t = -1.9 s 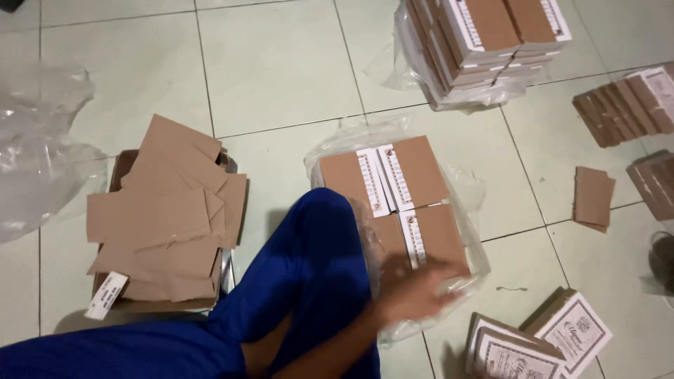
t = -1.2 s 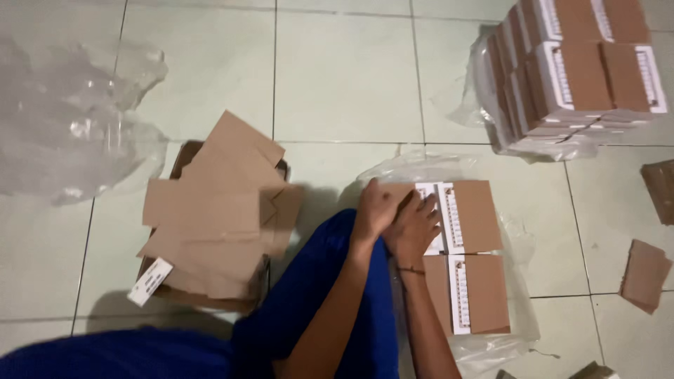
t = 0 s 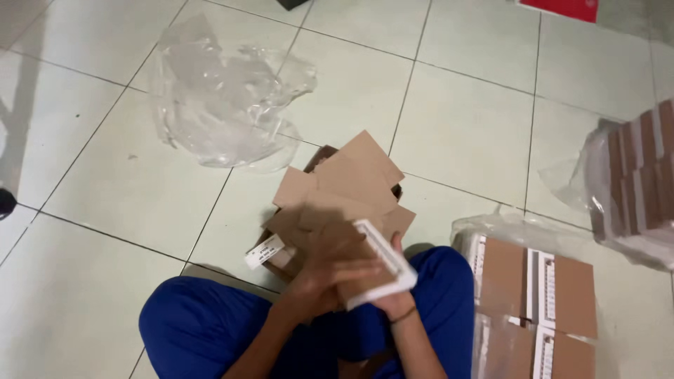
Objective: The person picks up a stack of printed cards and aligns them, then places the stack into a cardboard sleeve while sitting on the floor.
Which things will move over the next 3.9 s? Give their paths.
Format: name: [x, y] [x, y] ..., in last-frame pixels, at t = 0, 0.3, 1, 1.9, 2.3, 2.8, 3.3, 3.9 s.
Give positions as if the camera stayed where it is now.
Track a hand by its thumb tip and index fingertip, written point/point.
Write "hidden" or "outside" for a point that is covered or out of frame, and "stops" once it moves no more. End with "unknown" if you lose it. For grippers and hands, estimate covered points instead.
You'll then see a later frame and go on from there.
stack of white printed cards: [371, 263] [367, 252] [351, 248] [339, 244] [339, 240] [322, 254] stops
brown paper wrapper piece: [358, 263] [354, 249] [340, 235] [352, 249] [353, 240] [359, 263] [363, 262] [365, 263]
left hand: [354, 290]/[382, 278] [308, 261]/[315, 238] [358, 300]/[331, 236] [343, 264]/[340, 247] [340, 257]/[332, 241] [326, 257]/[314, 258] [326, 249]/[314, 239] [319, 244]/[310, 240]
right hand: [395, 254]/[364, 245] [379, 262]/[376, 247] [363, 281]/[362, 256] [352, 257]/[365, 246] [347, 246]/[352, 245] [364, 249]/[366, 252] [371, 243]/[367, 249] [371, 242]/[368, 248]

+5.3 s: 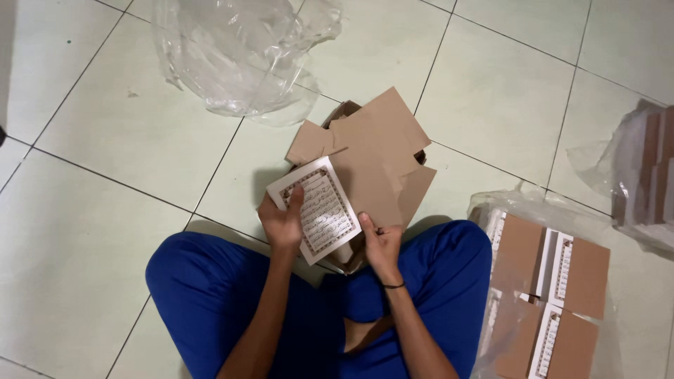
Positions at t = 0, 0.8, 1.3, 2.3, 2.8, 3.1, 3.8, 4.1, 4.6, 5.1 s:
stack of white printed cards: [316, 208] [331, 215] [334, 216] [336, 228] [327, 227] [321, 233] [332, 259] [331, 257] [334, 256] [327, 228]
brown paper wrapper piece: [369, 195] [381, 194] [387, 194] [397, 226] [390, 230] [383, 234] [376, 291] [365, 289] [425, 271] [395, 219]
left hand: [300, 195]/[291, 186] [315, 198]/[313, 197] [320, 199]/[318, 200] [329, 216]/[325, 205] [322, 212]/[322, 205] [318, 214]/[311, 202] [332, 229]/[337, 222] [346, 211]/[355, 217] [335, 200]/[342, 206] [276, 194]/[293, 209]
right hand: [364, 213]/[362, 231] [373, 212]/[382, 210] [381, 210]/[386, 209] [394, 231]/[402, 198] [392, 221]/[386, 218] [388, 226]/[380, 219] [383, 258]/[372, 237] [377, 265]/[364, 244] [439, 273]/[437, 249] [408, 219]/[391, 234]

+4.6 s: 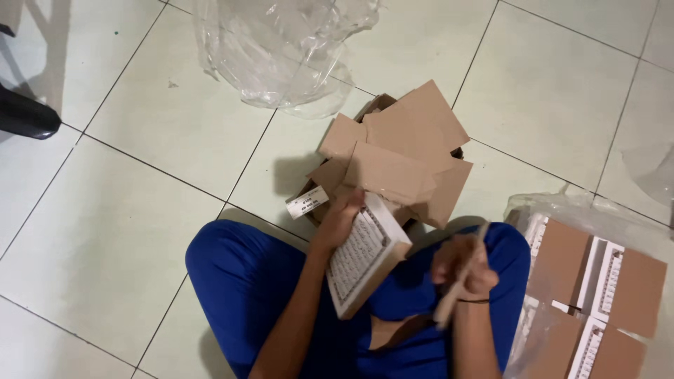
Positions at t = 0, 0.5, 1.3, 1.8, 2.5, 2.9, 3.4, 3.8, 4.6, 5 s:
stack of white printed cards: [364, 254] [359, 224] [396, 217] [391, 213] [394, 223] [391, 226] [387, 223] [384, 223] [377, 216] [372, 214]
brown paper wrapper piece: [461, 276] [430, 220] hidden hidden hidden hidden hidden hidden hidden hidden
brown paper wrapper piece: hidden hidden [416, 223] [410, 219] [427, 242] [437, 246] [437, 245] [439, 245] [434, 229] [435, 225]
left hand: [369, 197]/[374, 203] [309, 188]/[325, 204] [344, 196]/[347, 189] [381, 213]/[376, 193] [387, 225]/[380, 216] [382, 217]/[378, 201] [373, 213]/[370, 195] [366, 210]/[367, 195] [360, 206]/[359, 199] [356, 205]/[353, 194]
right hand: [476, 278]/[475, 254] [444, 220]/[425, 235] [421, 253]/[438, 210] [383, 245]/[428, 205] [421, 244]/[423, 233] [444, 226]/[454, 251] [445, 225]/[439, 234] [444, 222]/[436, 229] [430, 226]/[431, 243] [429, 229]/[421, 222]

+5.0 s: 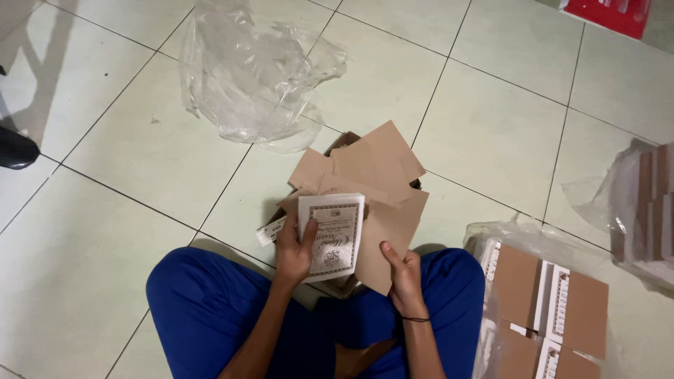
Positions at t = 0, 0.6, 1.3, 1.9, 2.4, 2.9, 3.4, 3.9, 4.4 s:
stack of white printed cards: [331, 236] [322, 231] [313, 225] [317, 226] [317, 225] [308, 225] [301, 237] [345, 259] [349, 261]
brown paper wrapper piece: [385, 244] [383, 230] [355, 216] [368, 210] [373, 207] [376, 211] [362, 208] stops
left hand: [315, 227]/[314, 217] [303, 223]/[300, 209] [288, 221]/[290, 227] [288, 220]/[293, 225] [285, 220]/[291, 222] [278, 223]/[280, 211] [267, 232]/[276, 215] [326, 248]/[325, 216] [333, 249]/[336, 229]
right hand: [386, 251]/[381, 246] [377, 251]/[385, 273] [351, 258]/[353, 250] [362, 249]/[361, 276] [365, 249]/[365, 254] [367, 245]/[367, 257] [354, 253]/[357, 278] [389, 249]/[387, 244] [393, 246]/[389, 246]

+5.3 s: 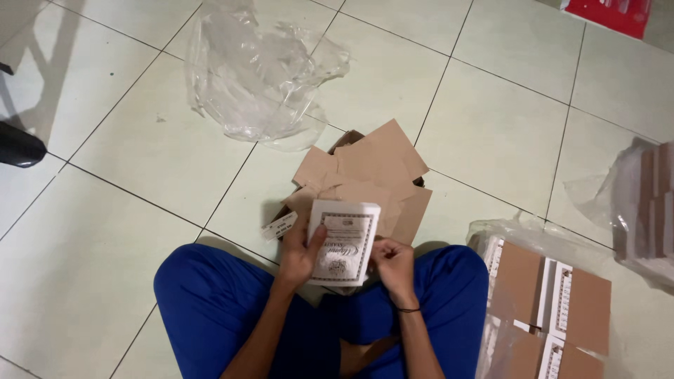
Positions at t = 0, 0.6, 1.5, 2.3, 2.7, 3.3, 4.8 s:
stack of white printed cards: [342, 243] [341, 225] [412, 280] outside outside outside hidden
stack of white printed cards: [514, 353] [514, 353] [514, 353] [514, 353] [510, 364] [520, 363] [342, 254]
brown paper wrapper piece: hidden hidden hidden [533, 372] [527, 372] outside [342, 245]
left hand: [322, 234]/[321, 212] [324, 226]/[316, 212] [389, 270]/[391, 272] outside [507, 352]/[513, 330] [510, 345]/[516, 338] [316, 235]/[324, 238]
right hand: [369, 253]/[369, 253] [363, 257]/[367, 248] [421, 324]/[419, 295] outside [509, 369]/[536, 337] [497, 369]/[513, 324] [321, 265]/[352, 230]

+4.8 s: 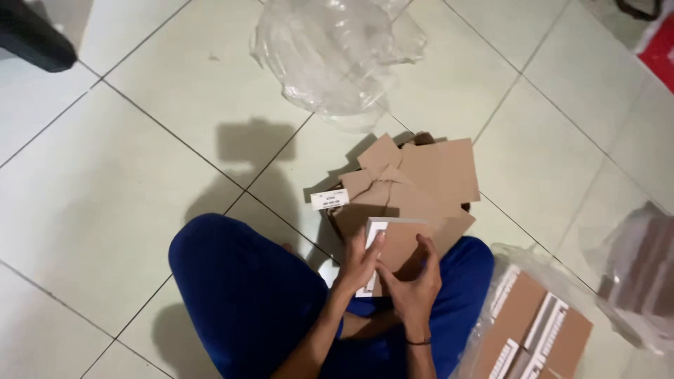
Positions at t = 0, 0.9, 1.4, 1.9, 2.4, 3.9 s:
stack of white printed cards: [392, 256] [373, 256] [362, 255] [365, 258] [365, 260] [370, 262]
brown paper wrapper piece: [403, 253] [420, 267] [404, 262] [413, 267] [417, 269] [424, 267]
left hand: [382, 238]/[382, 239] [389, 242]/[373, 224] [372, 240]/[359, 221] [372, 241]/[364, 230] [370, 242]/[362, 234] [375, 244]/[369, 239]
right hand: [382, 268]/[421, 244] [434, 254]/[429, 267] [420, 250]/[413, 261] [423, 251]/[418, 262] [426, 251]/[419, 261] [425, 261]/[420, 268]

